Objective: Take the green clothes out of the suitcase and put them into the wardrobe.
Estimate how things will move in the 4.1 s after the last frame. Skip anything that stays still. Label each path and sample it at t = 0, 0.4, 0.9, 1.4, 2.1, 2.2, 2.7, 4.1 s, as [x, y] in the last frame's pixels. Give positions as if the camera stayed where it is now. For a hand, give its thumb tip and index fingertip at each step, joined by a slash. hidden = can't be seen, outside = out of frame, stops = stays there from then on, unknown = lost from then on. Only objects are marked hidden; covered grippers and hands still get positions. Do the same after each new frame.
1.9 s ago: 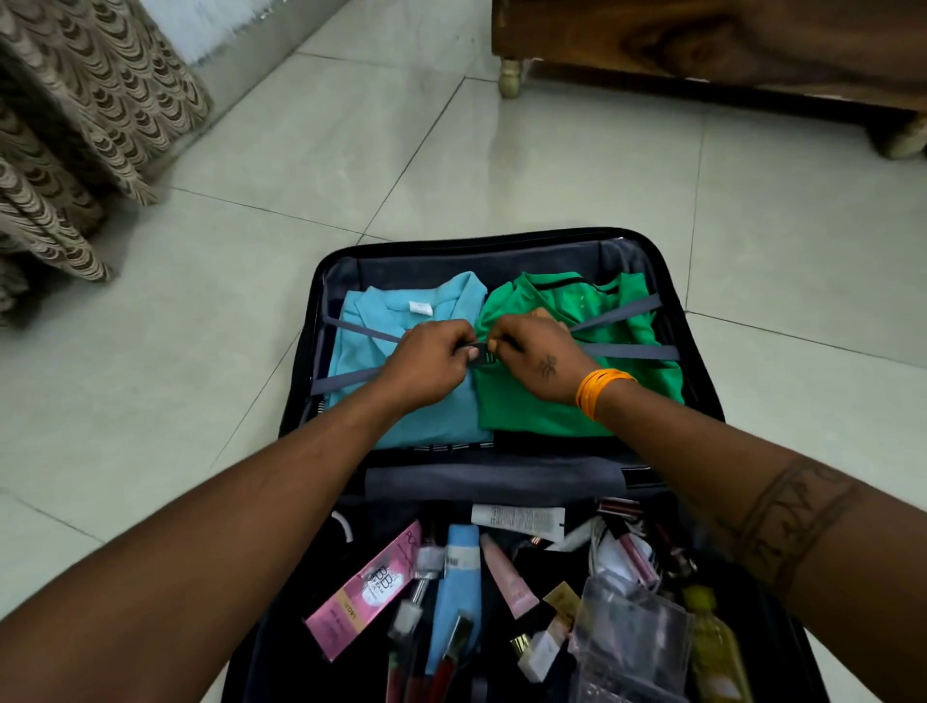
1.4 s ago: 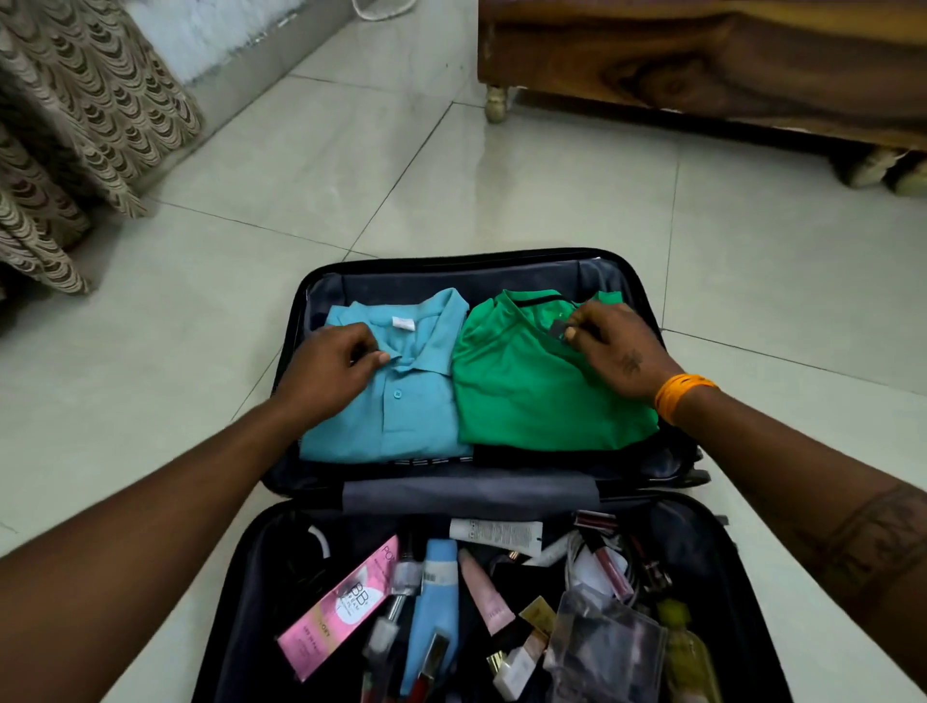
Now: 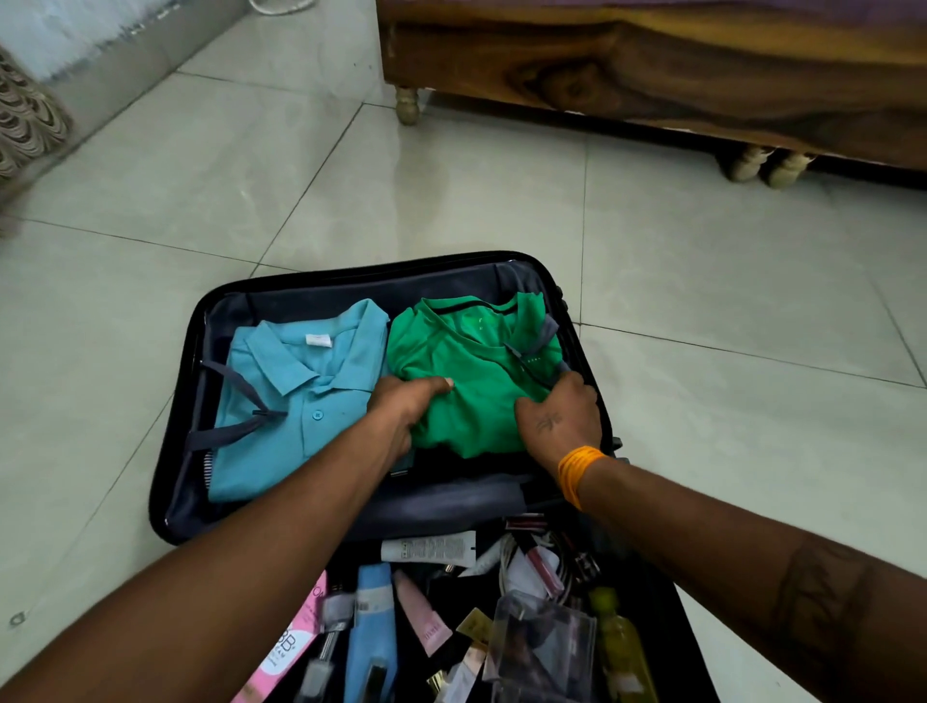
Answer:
folded green shirt stack: [472, 374] [457, 380] [463, 382] [430, 334] hidden hidden hidden hidden
left hand: [455, 383]/[427, 381] [416, 390]/[404, 379] [427, 382]/[415, 374] [368, 340]/[363, 330] unknown
right hand: [527, 403]/[564, 376] [502, 391]/[526, 401] [497, 388]/[522, 373] [481, 357]/[484, 338] unknown

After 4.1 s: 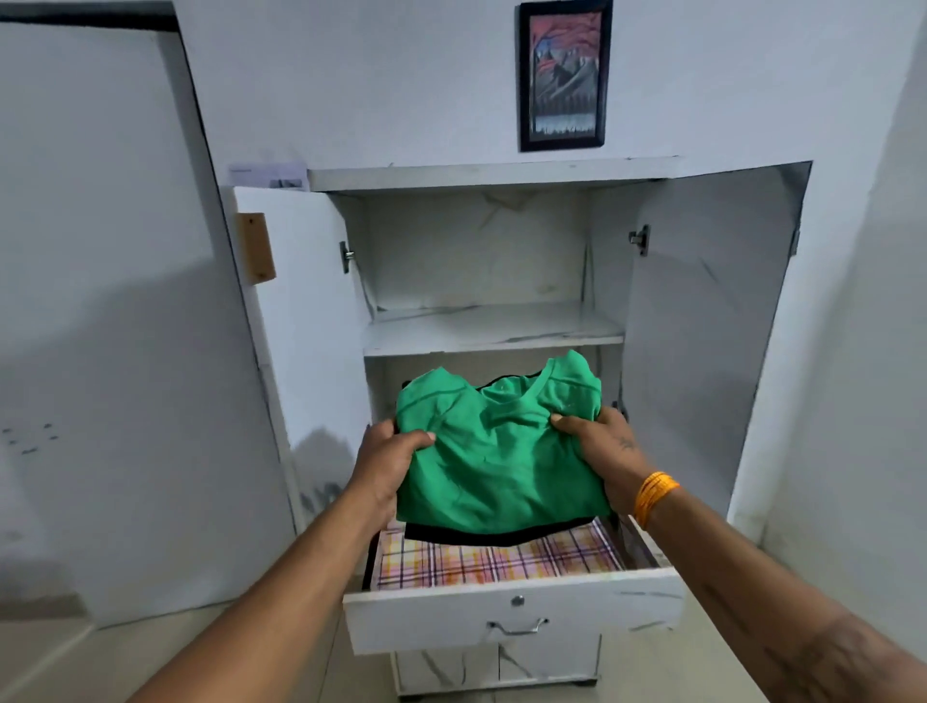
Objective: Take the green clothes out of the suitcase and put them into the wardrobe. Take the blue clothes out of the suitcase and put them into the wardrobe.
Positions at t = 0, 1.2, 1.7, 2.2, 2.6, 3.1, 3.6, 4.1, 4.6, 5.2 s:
folded green shirt stack: [498, 452] [424, 321] [424, 317] stops
left hand: [433, 431]/[431, 419] [382, 305]/[375, 295] [386, 301]/[375, 285] [405, 323]/[401, 316] [313, 458]/[318, 457] unknown
right hand: [551, 412]/[551, 407] [456, 308]/[481, 299] [464, 300]/[479, 287] [448, 317]/[446, 323] [368, 410]/[359, 427] unknown

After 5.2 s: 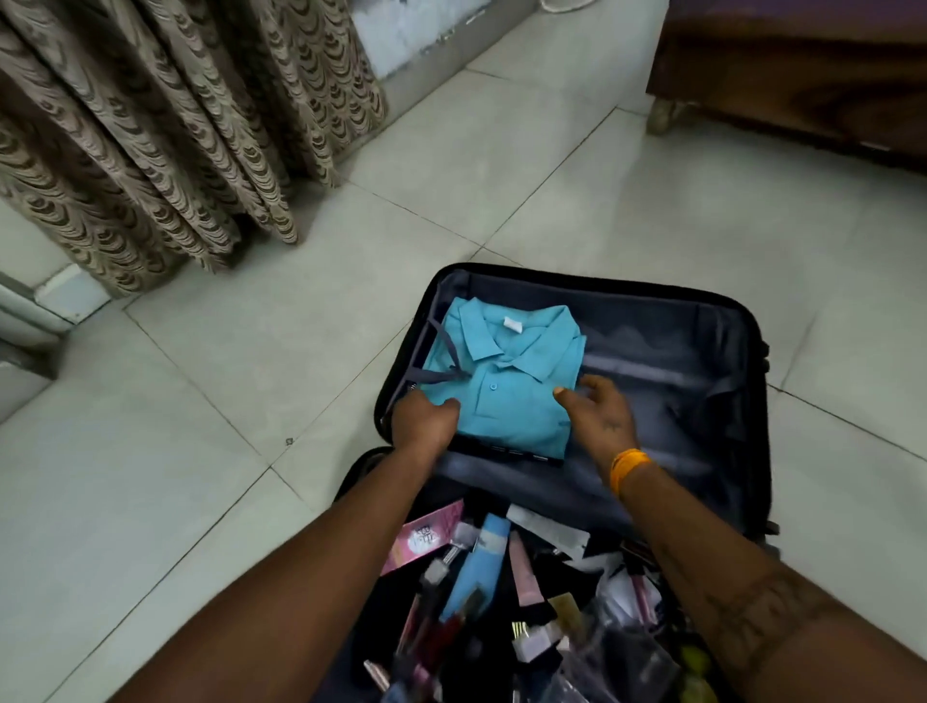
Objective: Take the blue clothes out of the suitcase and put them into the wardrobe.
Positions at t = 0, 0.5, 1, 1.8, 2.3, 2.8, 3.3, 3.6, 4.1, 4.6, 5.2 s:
folded blue polo shirt stack: [503, 377] [512, 380] [533, 392] hidden hidden hidden hidden hidden hidden hidden hidden
left hand: [456, 398]/[437, 396] [469, 386]/[451, 387] [496, 382]/[487, 376] unknown
right hand: [555, 386]/[571, 382] [535, 375]/[551, 386] [568, 396]/[569, 384] unknown

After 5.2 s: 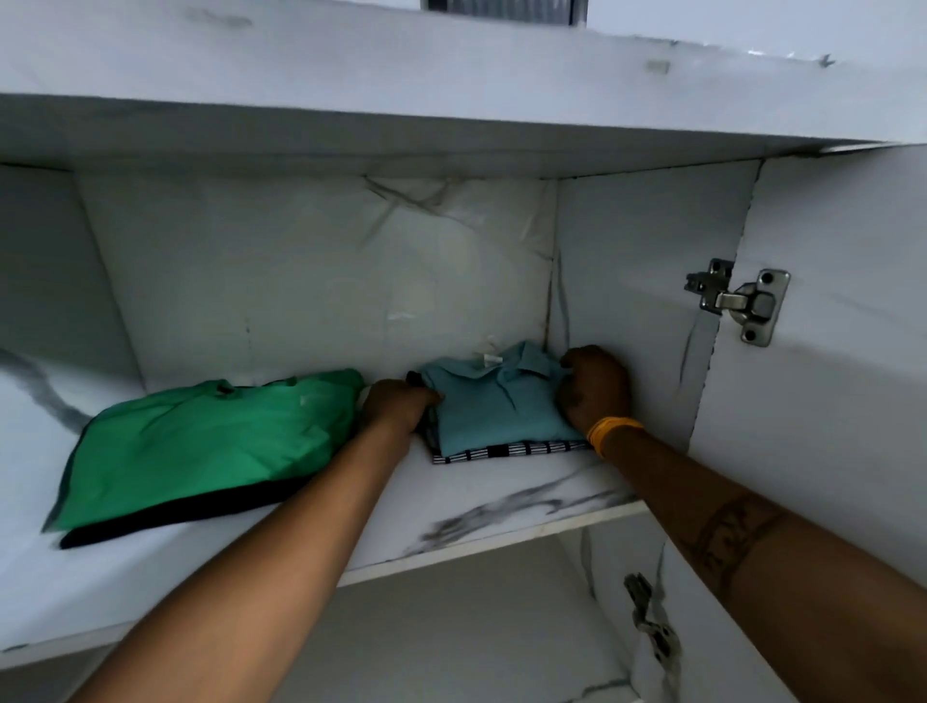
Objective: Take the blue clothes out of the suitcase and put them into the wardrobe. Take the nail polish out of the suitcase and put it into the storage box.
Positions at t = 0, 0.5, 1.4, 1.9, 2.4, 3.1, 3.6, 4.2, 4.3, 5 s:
left hand: [438, 395]/[422, 397] [380, 418]/[389, 420] unknown
right hand: [572, 382]/[568, 373] [503, 432]/[494, 421] unknown

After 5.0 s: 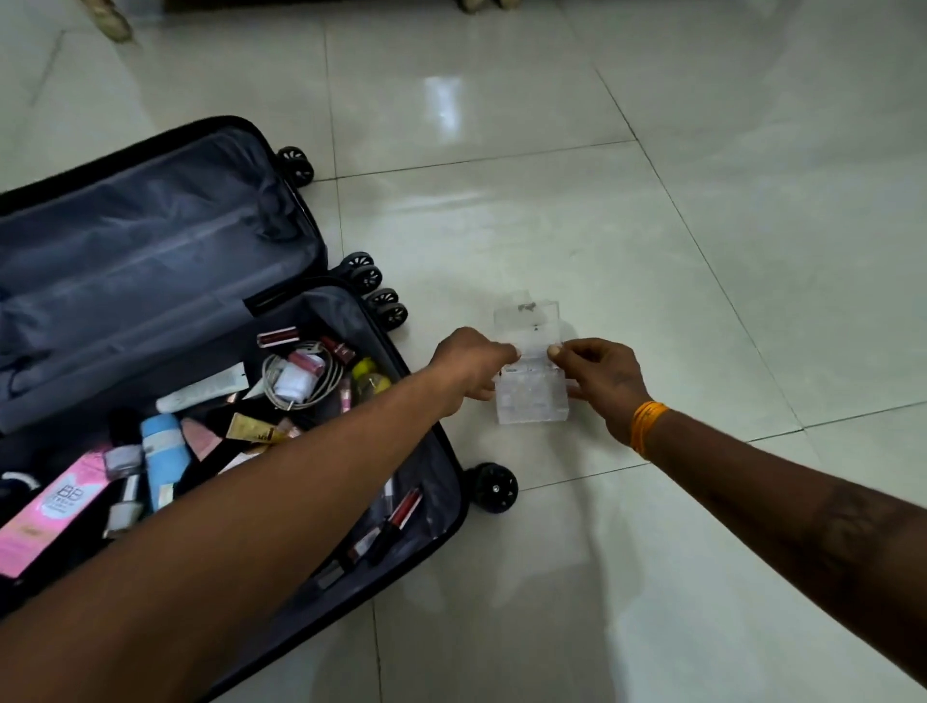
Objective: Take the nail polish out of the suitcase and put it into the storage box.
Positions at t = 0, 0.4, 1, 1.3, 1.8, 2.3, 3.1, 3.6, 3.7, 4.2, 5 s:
pale cosmetic tube with clear cap: [388, 493] [388, 493] [388, 493] [369, 465] [347, 459] [358, 407] [327, 389] [240, 481] [247, 489] [318, 523] [566, 363]
pink cosmetic tube with clear cap: [345, 394] [345, 394] [345, 394] [345, 394] [345, 394] [347, 400] [316, 391] [218, 485] [230, 488] [271, 493] [508, 343]
brownish cosmetic tube with clear cap: [300, 444] [300, 444] [300, 444] [300, 444] [300, 444] [296, 422] [198, 455] [198, 521] [215, 536] [280, 530] [538, 366]
pink cosmetic tube with clear cap: [251, 599] [251, 599] [251, 599] [251, 599] [251, 599] [251, 599] [251, 599] [251, 599] [251, 599] [247, 596] [431, 347]
left hand: [518, 352]/[503, 363] [477, 323]/[468, 319] [269, 494]/[271, 488] [282, 493]/[283, 489] [234, 478]/[237, 470] [315, 420]/[282, 423] [187, 440]/[197, 420] [153, 591]/[146, 597] [210, 604]/[204, 604] [237, 599]/[231, 580] [439, 365]/[435, 349]
right hand: [553, 351]/[558, 355] [561, 347]/[577, 342] [362, 472]/[364, 456] [373, 474]/[383, 451] [328, 438]/[326, 444] [344, 403]/[354, 395] [298, 399]/[316, 413] [188, 520]/[196, 499] [203, 524]/[209, 504] [257, 515]/[253, 504] [529, 355]/[490, 345]

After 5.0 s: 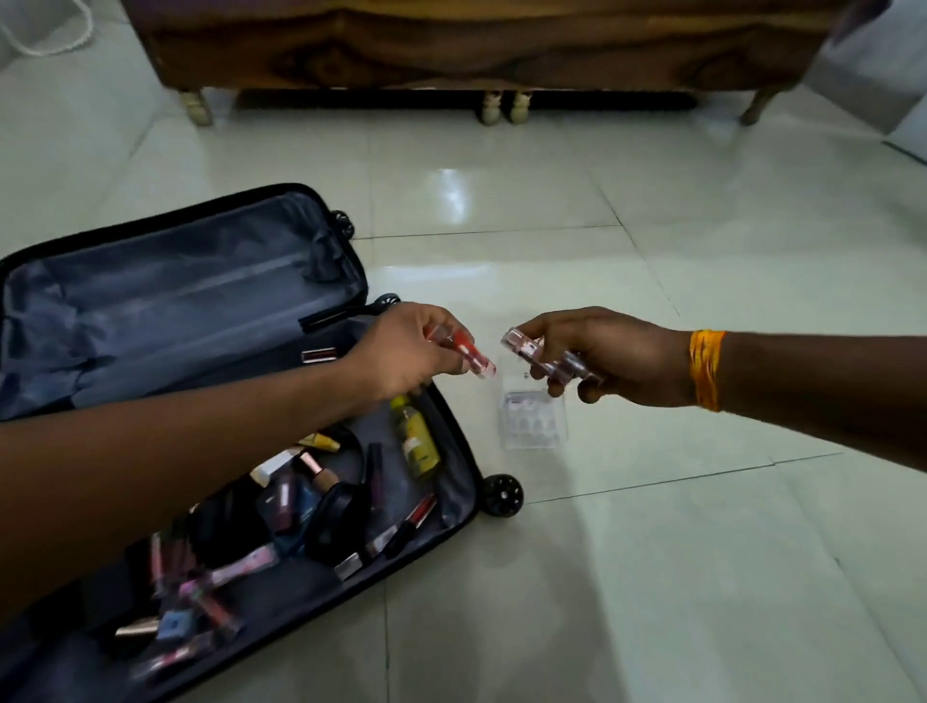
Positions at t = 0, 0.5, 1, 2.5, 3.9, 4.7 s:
pale cosmetic tube with clear cap: [572, 365] [595, 384] [574, 373] [566, 399] hidden hidden
pink cosmetic tube with clear cap: [527, 348] [558, 400] [555, 382] [543, 393] hidden hidden
pink cosmetic tube with clear cap: [466, 349] [517, 383] [528, 388] [527, 388] hidden hidden
left hand: [472, 364]/[469, 352] [515, 391]/[516, 381] [523, 386]/[518, 382] [524, 394]/[526, 374] [455, 363]/[461, 354] [145, 539]/[145, 535]
right hand: [544, 356]/[513, 349] [565, 405]/[567, 397] [556, 387]/[554, 370] [577, 395]/[584, 384] [503, 372]/[506, 374] [226, 551]/[221, 545]

